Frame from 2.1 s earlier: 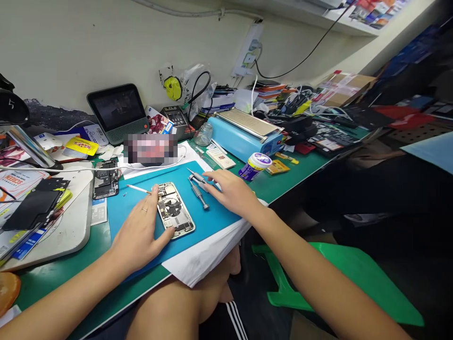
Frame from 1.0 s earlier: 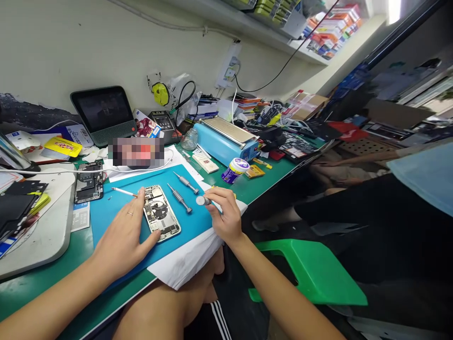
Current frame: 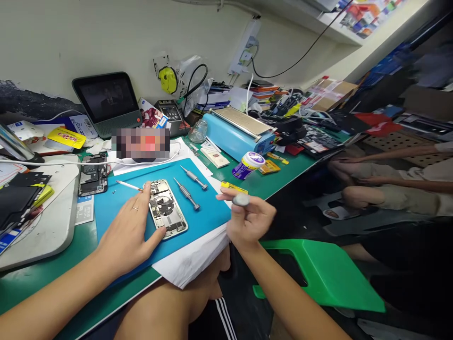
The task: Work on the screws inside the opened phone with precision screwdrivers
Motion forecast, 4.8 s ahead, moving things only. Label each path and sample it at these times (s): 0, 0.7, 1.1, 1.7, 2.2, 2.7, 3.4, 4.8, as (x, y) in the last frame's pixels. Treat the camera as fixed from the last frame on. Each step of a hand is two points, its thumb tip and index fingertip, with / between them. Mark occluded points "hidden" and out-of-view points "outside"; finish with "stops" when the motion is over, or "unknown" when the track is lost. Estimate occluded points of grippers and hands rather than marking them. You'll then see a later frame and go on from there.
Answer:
silver precision screwdriver: (240, 201) (217, 192) (205, 205) (193, 189) (190, 178) stops
silver precision screwdriver: (187, 194) (187, 194) (187, 194) (187, 194) (193, 179) (196, 189) (198, 189) (204, 196)
right hand: (233, 205)/(238, 198) (208, 199)/(232, 182) (199, 208)/(198, 192) (196, 191)/(191, 185) (194, 185)/(192, 178) (192, 191)/(186, 182) (191, 194)/(196, 186) (207, 190)/(214, 177)

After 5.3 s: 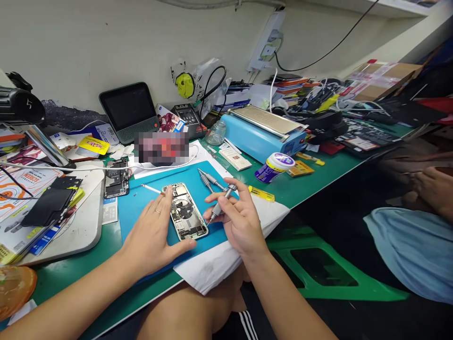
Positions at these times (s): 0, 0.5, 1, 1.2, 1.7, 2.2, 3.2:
silver precision screwdriver: (221, 203) (222, 203) (221, 205) (232, 204) (226, 201) (229, 204) (222, 209)
lit white cigarette: (153, 189) (152, 189) (152, 188) (154, 188) (151, 185) (155, 186) (163, 191)
left hand: (192, 240)/(175, 187) (188, 238)/(174, 187) (188, 231)/(173, 188) (185, 228)/(174, 187) (184, 226)/(173, 186) (188, 226)/(177, 185) (193, 247)/(191, 193)
right hand: (219, 194)/(224, 181) (220, 195)/(224, 180) (220, 199)/(226, 180) (228, 201)/(247, 177) (219, 205)/(232, 183) (217, 209)/(227, 190) (211, 215)/(221, 195)

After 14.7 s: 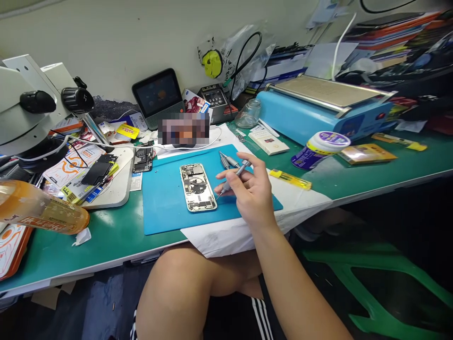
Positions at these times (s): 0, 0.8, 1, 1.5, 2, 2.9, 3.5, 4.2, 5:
lit white cigarette: hidden (115, 270) (151, 192) (166, 179) (166, 178) (170, 174) (167, 175) (172, 161) (180, 163)
right hand: (227, 172)/(235, 157) (223, 172)/(227, 158) (223, 173)/(227, 158) (223, 178)/(228, 161) (225, 178)/(228, 163) (223, 181)/(226, 163) (221, 172)/(227, 159) (226, 173)/(235, 159) (228, 177)/(237, 164)

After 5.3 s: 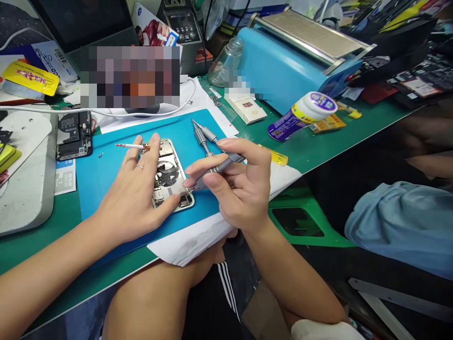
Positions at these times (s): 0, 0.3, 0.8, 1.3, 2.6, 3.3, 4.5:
silver precision screwdriver: (216, 169) (214, 172) (206, 178) (205, 174) (199, 184) (204, 181) (211, 174)
lit white cigarette: (131, 145) (133, 146) (133, 148) (129, 151) (125, 148) stops
left hand: (178, 196)/(163, 135) (178, 196)/(162, 137) (178, 196)/(159, 139) (176, 193)/(157, 138) (172, 194)/(153, 139) (172, 186)/(147, 137) (174, 191)/(150, 137)
right hand: (204, 175)/(219, 150) (208, 174)/(222, 151) (198, 188)/(213, 156) (196, 182)/(205, 152) (194, 185)/(201, 157) (200, 185)/(207, 153) (195, 185)/(214, 146)

